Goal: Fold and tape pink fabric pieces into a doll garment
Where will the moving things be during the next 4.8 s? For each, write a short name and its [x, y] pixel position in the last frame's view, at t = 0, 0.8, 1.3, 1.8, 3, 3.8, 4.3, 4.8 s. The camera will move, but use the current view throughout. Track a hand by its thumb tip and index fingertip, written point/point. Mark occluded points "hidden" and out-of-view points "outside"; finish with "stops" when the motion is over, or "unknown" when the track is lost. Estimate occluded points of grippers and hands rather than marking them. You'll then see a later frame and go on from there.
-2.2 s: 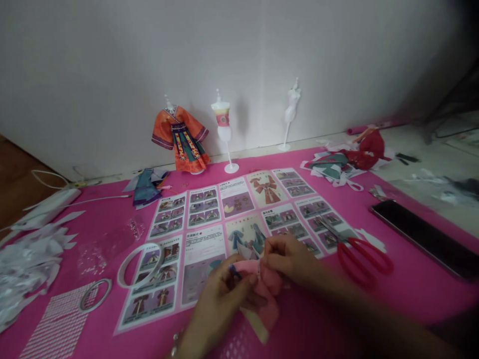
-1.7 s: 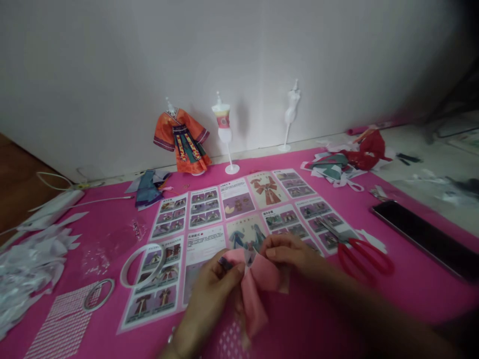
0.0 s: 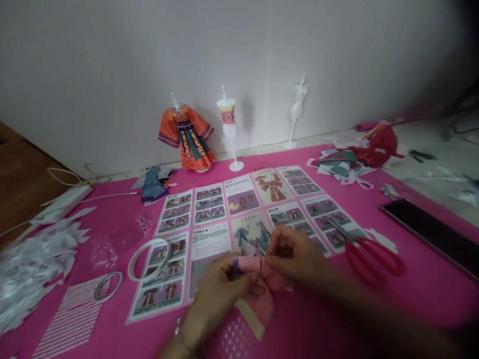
pink fabric doll garment: [261, 290] [261, 294] [262, 296] [261, 296] [258, 300] stops
left hand: [264, 274]/[259, 272] [263, 275]/[260, 277] [263, 278]/[261, 280] [265, 280]/[265, 279] [261, 281]/[261, 278] [268, 278]/[266, 276] [267, 278]/[266, 277] [264, 278]/[255, 285]
right hand: [268, 262]/[274, 252] [268, 268]/[272, 256] [266, 267]/[273, 257] [267, 268]/[274, 257] [257, 271]/[271, 262] [258, 266]/[273, 257] stops

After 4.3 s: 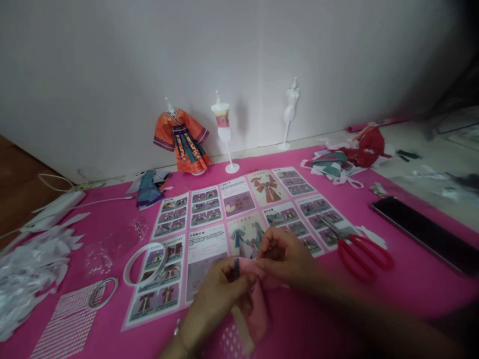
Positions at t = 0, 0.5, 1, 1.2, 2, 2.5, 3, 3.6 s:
pink fabric doll garment: [255, 299] [254, 301] [253, 304] [253, 303] [249, 310] [264, 254] [261, 254] [257, 254]
left hand: [263, 278]/[261, 276] [260, 278]/[251, 285] [258, 276]/[249, 284] [259, 275]/[249, 287] [253, 265]/[248, 283] [235, 249]/[235, 278] [235, 250]/[236, 260] [227, 246]/[228, 258]
right hand: [252, 264]/[265, 255] [255, 266]/[266, 256] [256, 265]/[268, 255] [255, 267]/[268, 255] [250, 278]/[259, 270] [273, 227]/[282, 229] [269, 232]/[280, 228] [272, 228]/[275, 222]

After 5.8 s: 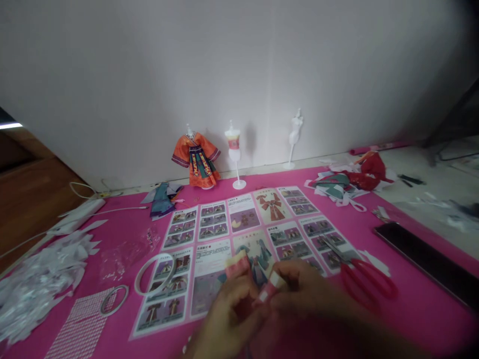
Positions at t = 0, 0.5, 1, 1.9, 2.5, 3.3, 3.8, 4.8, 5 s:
pink fabric doll garment: [256, 291] [263, 314] [270, 326] [276, 330] [274, 330] stops
left hand: [267, 310]/[257, 313] [259, 289]/[256, 296] [270, 290]/[262, 297] [268, 306]/[265, 314] [263, 302]/[258, 312] [263, 295]/[257, 310] [266, 295]/[262, 304] [262, 294]/[265, 304] [263, 295]/[263, 307]
right hand: [270, 304]/[271, 297] [264, 297]/[269, 295] [263, 284]/[268, 288] [270, 299]/[277, 296] [270, 296]/[273, 299] [268, 295]/[274, 298] [266, 291]/[277, 294] [264, 294]/[270, 293] [264, 295]/[274, 295]

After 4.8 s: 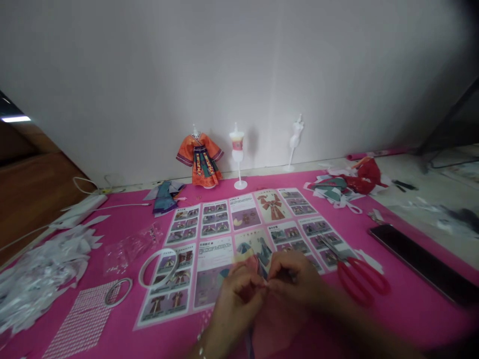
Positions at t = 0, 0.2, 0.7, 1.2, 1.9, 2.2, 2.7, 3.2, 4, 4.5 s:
right hand: [266, 286]/[271, 286] [266, 286]/[275, 287] [268, 285]/[277, 287] [268, 285]/[275, 285] [268, 285]/[272, 283] [271, 280]/[265, 273] [269, 289]/[273, 289] [269, 284]/[274, 289] [270, 286]/[276, 290] [271, 282]/[275, 286]

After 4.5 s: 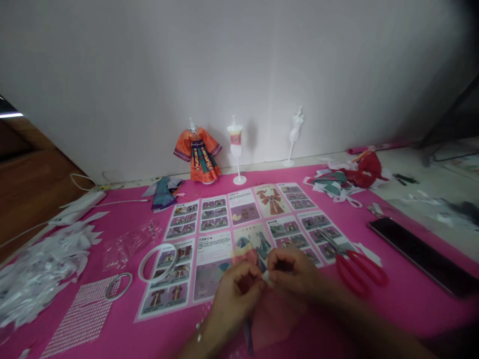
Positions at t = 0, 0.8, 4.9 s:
black smartphone: [420, 254] [420, 254] [381, 235]
right hand: [269, 275]/[272, 279] [264, 275]/[267, 277] [385, 259]/[400, 238]

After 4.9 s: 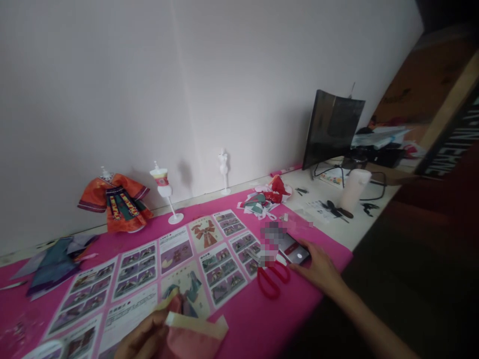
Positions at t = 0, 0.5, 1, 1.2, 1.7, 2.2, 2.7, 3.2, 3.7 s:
pink fabric doll garment: hidden hidden hidden [189, 342] [189, 344] [188, 344] [187, 348] [186, 352] [180, 358]
red-handled scissors: [268, 272] [268, 272] [269, 272] [264, 272] [248, 290] stops
white tape strip: hidden hidden [280, 260] [280, 260] [280, 260] [279, 261] [281, 275] [260, 297] [227, 326]
right hand: [292, 262]/[299, 241] [306, 255]/[307, 247] [285, 281]/[285, 280] [273, 287]/[281, 286] [263, 304]/[268, 301] [285, 267]/[286, 272] [291, 279]/[292, 289] [265, 302]/[271, 310] [230, 333]/[241, 338]

